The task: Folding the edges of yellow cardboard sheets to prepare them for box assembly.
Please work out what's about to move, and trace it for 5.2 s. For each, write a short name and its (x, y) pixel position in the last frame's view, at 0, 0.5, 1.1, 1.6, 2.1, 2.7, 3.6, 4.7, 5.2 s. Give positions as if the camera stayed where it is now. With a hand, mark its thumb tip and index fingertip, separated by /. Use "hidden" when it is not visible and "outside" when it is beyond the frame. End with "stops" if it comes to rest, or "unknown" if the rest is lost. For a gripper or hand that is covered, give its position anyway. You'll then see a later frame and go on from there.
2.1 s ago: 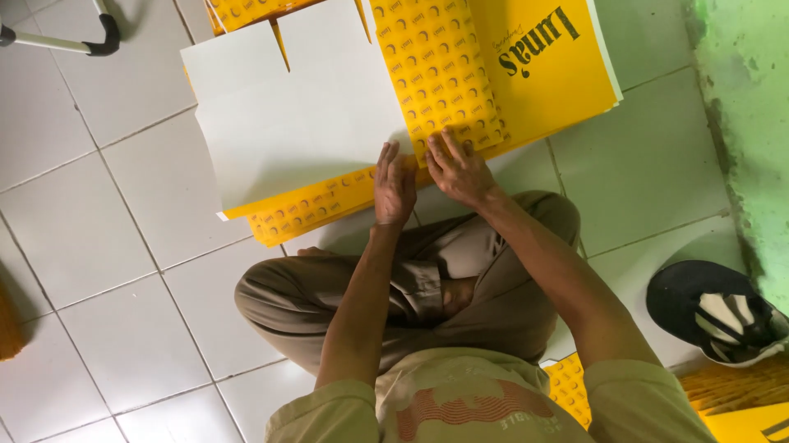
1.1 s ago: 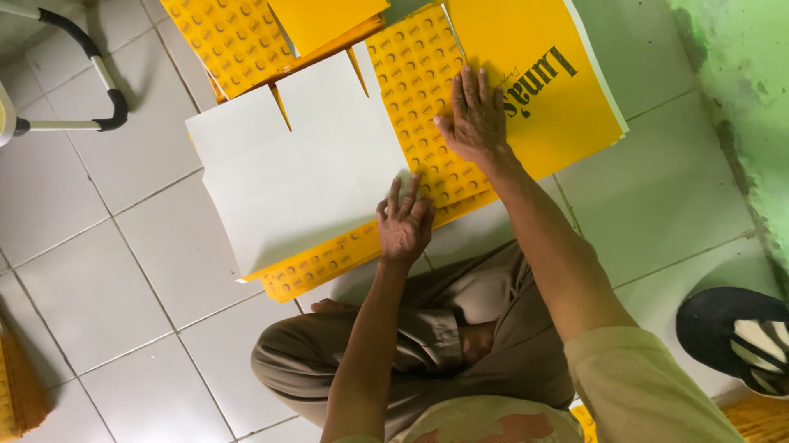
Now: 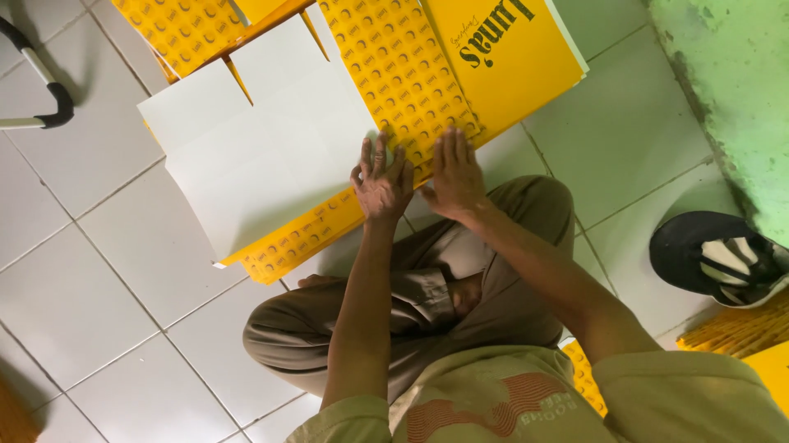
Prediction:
yellow Luna's cardboard box sheet: (308, 113) (310, 117) (308, 110) (306, 111) (313, 118) (308, 121) (299, 135) (323, 105) (330, 98)
left hand: (407, 160)/(402, 147) (407, 158)/(399, 145) (401, 158)/(399, 141) (399, 160)/(395, 144) (398, 167)/(398, 146) (253, 227)/(226, 259) (279, 216)/(282, 221) (298, 216)/(263, 193) (298, 211)/(292, 180)
right hand: (421, 188)/(440, 137) (429, 172)/(457, 129) (399, 91)/(434, 46) (412, 77)/(433, 38) (409, 182)/(437, 142) (356, 213)/(350, 164) (326, 241)/(293, 204) (337, 246)/(314, 211) (373, 187)/(358, 153)

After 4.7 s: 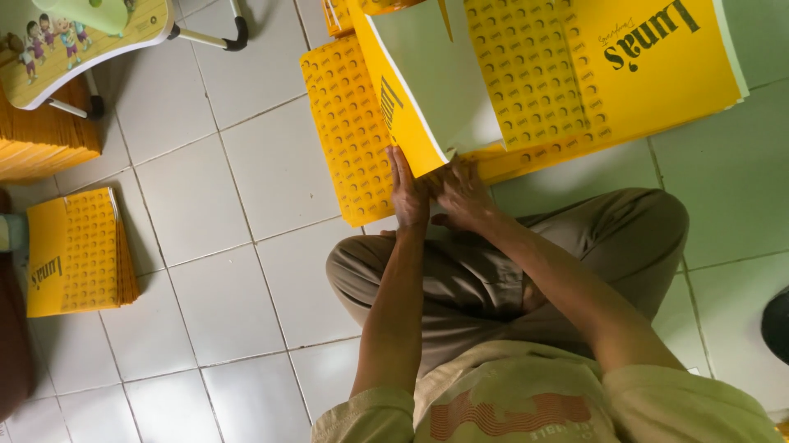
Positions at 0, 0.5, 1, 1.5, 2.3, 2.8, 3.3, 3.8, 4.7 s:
yellow Luna's cardboard box sheet: (469, 80) (481, 73) (482, 73) (476, 77) (478, 100) (482, 103) (483, 102) (492, 95) (457, 98)
left hand: (414, 176)/(395, 145) (416, 171)/(423, 140) (429, 173)/(431, 140) (427, 116)/(402, 88) (419, 167)/(407, 134) (424, 182)/(411, 135) (428, 189)/(412, 134) (435, 186)/(414, 143) (452, 171)/(406, 161)
right hand: (435, 216)/(425, 178) (491, 167)/(489, 130) (497, 149)/(492, 126) (490, 154)/(488, 134) (497, 155)/(495, 135) (498, 156)/(497, 136) (498, 156)/(498, 136) (504, 155)/(504, 134) (459, 192)/(475, 153)

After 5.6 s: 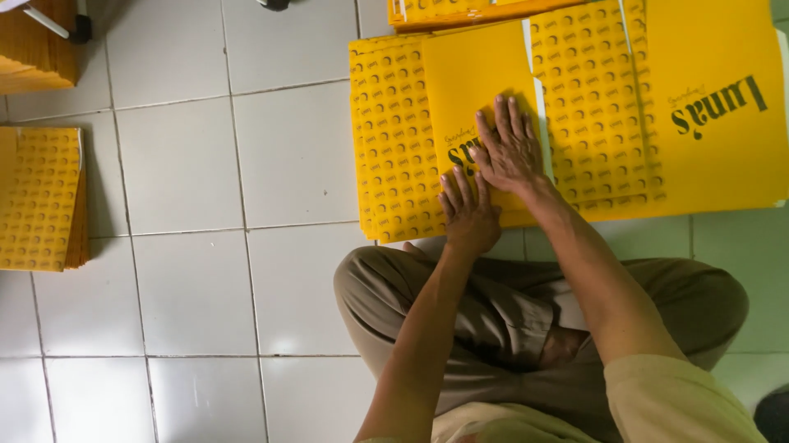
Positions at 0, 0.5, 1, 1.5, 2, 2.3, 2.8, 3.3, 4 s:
yellow Luna's cardboard box sheet: (536, 113) (540, 116) (538, 119) (543, 114) (527, 112) (540, 111) (525, 112) (533, 116) (559, 140)
left hand: (498, 209)/(478, 174) (489, 211)/(465, 176) (489, 209)/(463, 172) (488, 206)/(479, 169) (491, 205)/(481, 168) (509, 204)/(490, 168) (509, 186)/(481, 152) (536, 203)/(490, 156) (532, 227)/(537, 172)
right hand: (472, 149)/(478, 111) (450, 146)/(447, 113) (524, 220)/(544, 172) (619, 184)/(615, 160) (552, 212)/(554, 177) (509, 186)/(527, 148) (522, 185)/(539, 153) (580, 191)/(628, 167) (680, 206)/(665, 166)

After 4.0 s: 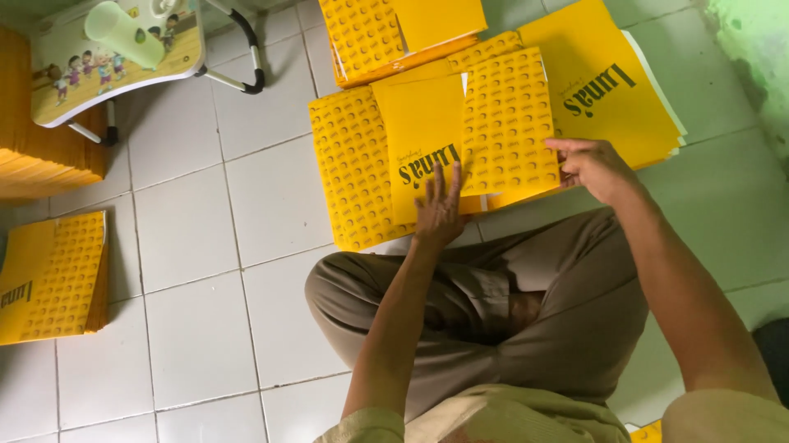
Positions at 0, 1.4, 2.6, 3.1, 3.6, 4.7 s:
yellow Luna's cardboard box sheet: (469, 135) outside (395, 17) (401, 24) (397, 51) (400, 44)
yellow Luna's cardboard box sheet: (592, 98) (592, 98) (592, 98) (592, 98) (592, 98) (490, 149)
left hand: (472, 215)/(460, 164) (356, 50)/(318, 17) (361, 74)/(341, 60) (361, 80)/(339, 71) (358, 93)/(334, 81) (430, 248)/(434, 218)
right hand: (568, 165)/(551, 139) outside unknown

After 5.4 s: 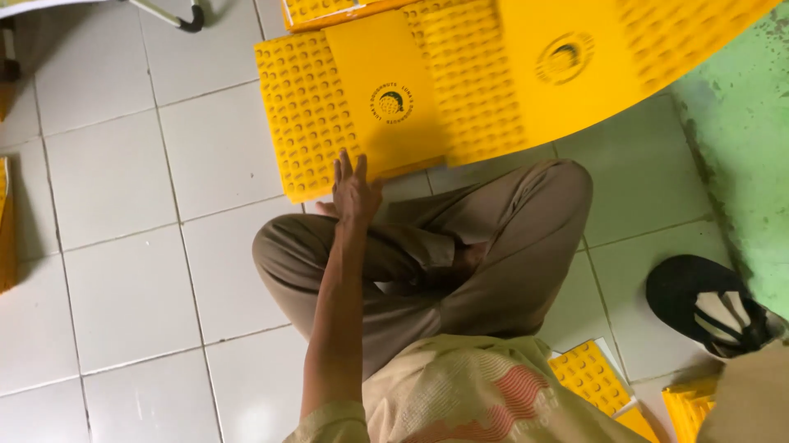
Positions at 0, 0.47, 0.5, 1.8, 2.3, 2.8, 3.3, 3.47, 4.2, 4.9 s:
yellow Luna's cardboard box sheet: (517, 76) (604, 47) (612, 44) (441, 100) (434, 105) (431, 108) (429, 105) (427, 102) (427, 106) (429, 109)
left hand: (382, 181)/(363, 155) (255, 80)/(304, 81) (239, 82)/(296, 82) (279, 165)/(266, 156) (307, 191)/(304, 179) (303, 182)/(305, 182) (308, 174)/(308, 178) (306, 174)/(308, 171) (315, 177)/(313, 182) (311, 176)/(306, 179)

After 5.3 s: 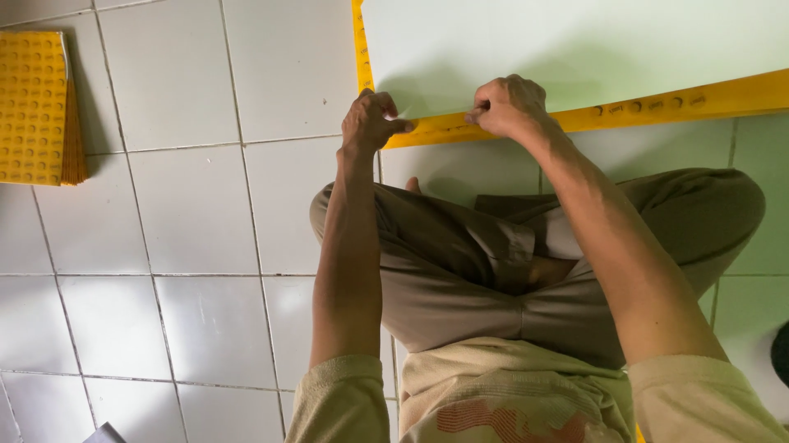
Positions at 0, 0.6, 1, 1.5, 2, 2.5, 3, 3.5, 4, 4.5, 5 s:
yellow Luna's cardboard box sheet: (573, 44) (570, 43) (572, 42) (564, 44) (578, 39) (595, 34) (608, 28) (580, 40) (605, 18) (614, 10) (605, 9)
left hand: (411, 128)/(394, 119) (402, 128)/(390, 120) (394, 129)/(387, 121) (390, 128)/(387, 122) (392, 129)/(388, 126) (486, 150)/(456, 107) (491, 127)/(457, 103) (518, 111)/(445, 113) (517, 106)/(436, 111) (515, 99)/(432, 106) (576, 92)/(479, 107)
right hand: (470, 116)/(489, 121) (421, 167)/(418, 125) (467, 160)/(480, 109) (462, 163)/(466, 111) (534, 144)/(561, 77) (523, 135)/(524, 85) (565, 166)/(563, 96) (623, 147)/(659, 68) (595, 168)/(589, 102) (723, 147)/(772, 61) (565, 148)/(589, 81)

